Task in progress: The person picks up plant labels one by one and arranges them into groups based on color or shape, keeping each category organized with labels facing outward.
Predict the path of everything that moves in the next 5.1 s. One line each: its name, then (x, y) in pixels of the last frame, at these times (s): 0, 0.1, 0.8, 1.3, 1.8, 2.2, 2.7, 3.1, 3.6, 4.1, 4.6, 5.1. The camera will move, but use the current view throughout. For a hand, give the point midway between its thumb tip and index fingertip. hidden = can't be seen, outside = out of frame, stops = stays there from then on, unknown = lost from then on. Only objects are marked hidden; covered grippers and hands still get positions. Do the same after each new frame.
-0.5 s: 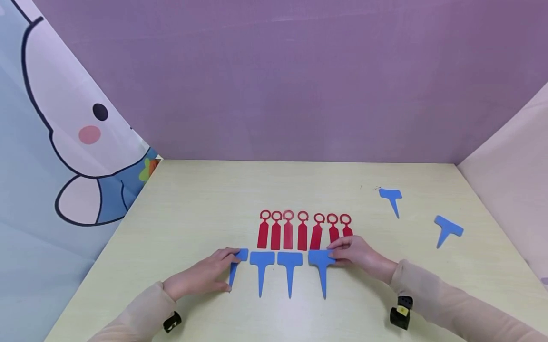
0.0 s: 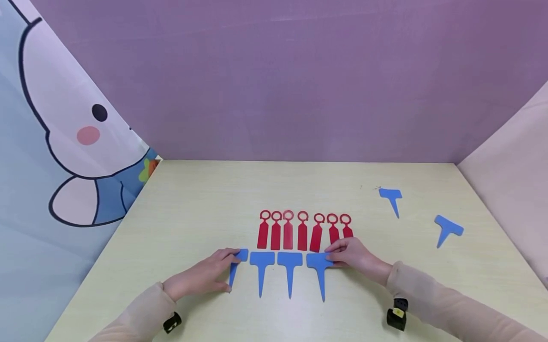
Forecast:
right hand: (324, 255) (323, 255) (322, 256) (322, 258) (321, 258) (323, 256) (329, 247) (339, 230) (353, 214) (368, 203) (375, 195) (383, 189)

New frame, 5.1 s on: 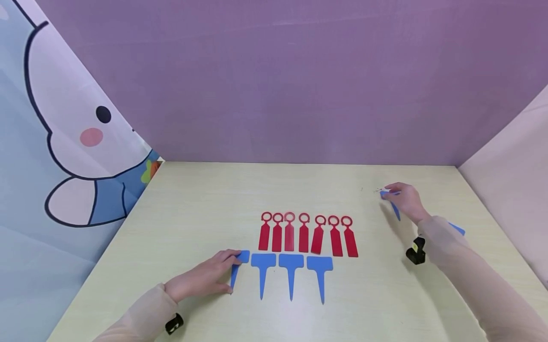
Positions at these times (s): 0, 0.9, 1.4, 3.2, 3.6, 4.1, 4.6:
right hand: (384, 191) (388, 191) stops

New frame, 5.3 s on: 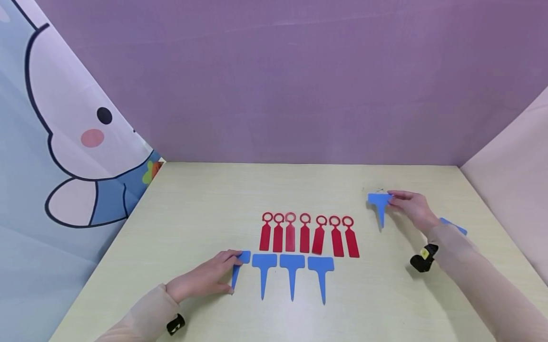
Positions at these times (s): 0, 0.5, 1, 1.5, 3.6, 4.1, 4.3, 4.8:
blue T-shaped plant label: (380, 205) (376, 211) (370, 223) (365, 238) (353, 272) stops
right hand: (389, 197) (384, 202) (377, 214) (372, 227) (359, 259) (359, 262) stops

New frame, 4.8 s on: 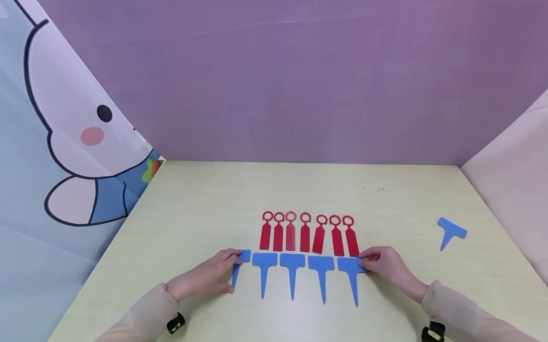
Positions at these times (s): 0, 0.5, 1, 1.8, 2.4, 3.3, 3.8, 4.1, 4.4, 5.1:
right hand: (357, 263) (357, 262) (364, 255) (390, 237) (410, 230) (442, 224) (449, 224) stops

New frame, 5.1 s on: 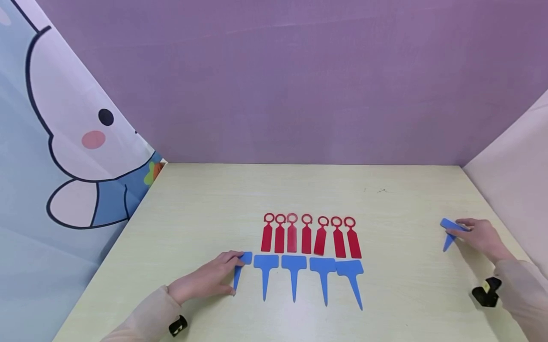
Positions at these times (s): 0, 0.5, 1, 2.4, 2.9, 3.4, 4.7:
blue T-shaped plant label: (452, 233) (452, 233) (452, 233) hidden (444, 235) (433, 236) (403, 253)

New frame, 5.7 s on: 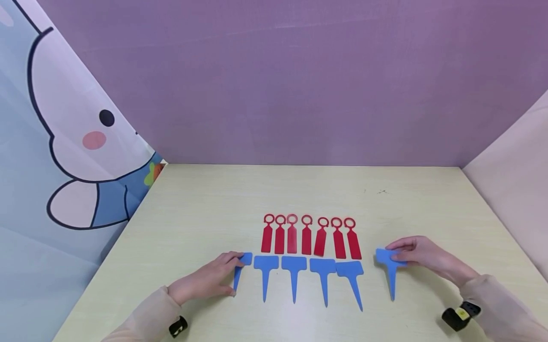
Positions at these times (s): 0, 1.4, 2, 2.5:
blue T-shaped plant label: (391, 266) (386, 276) stops
right hand: (388, 255) (380, 266) stops

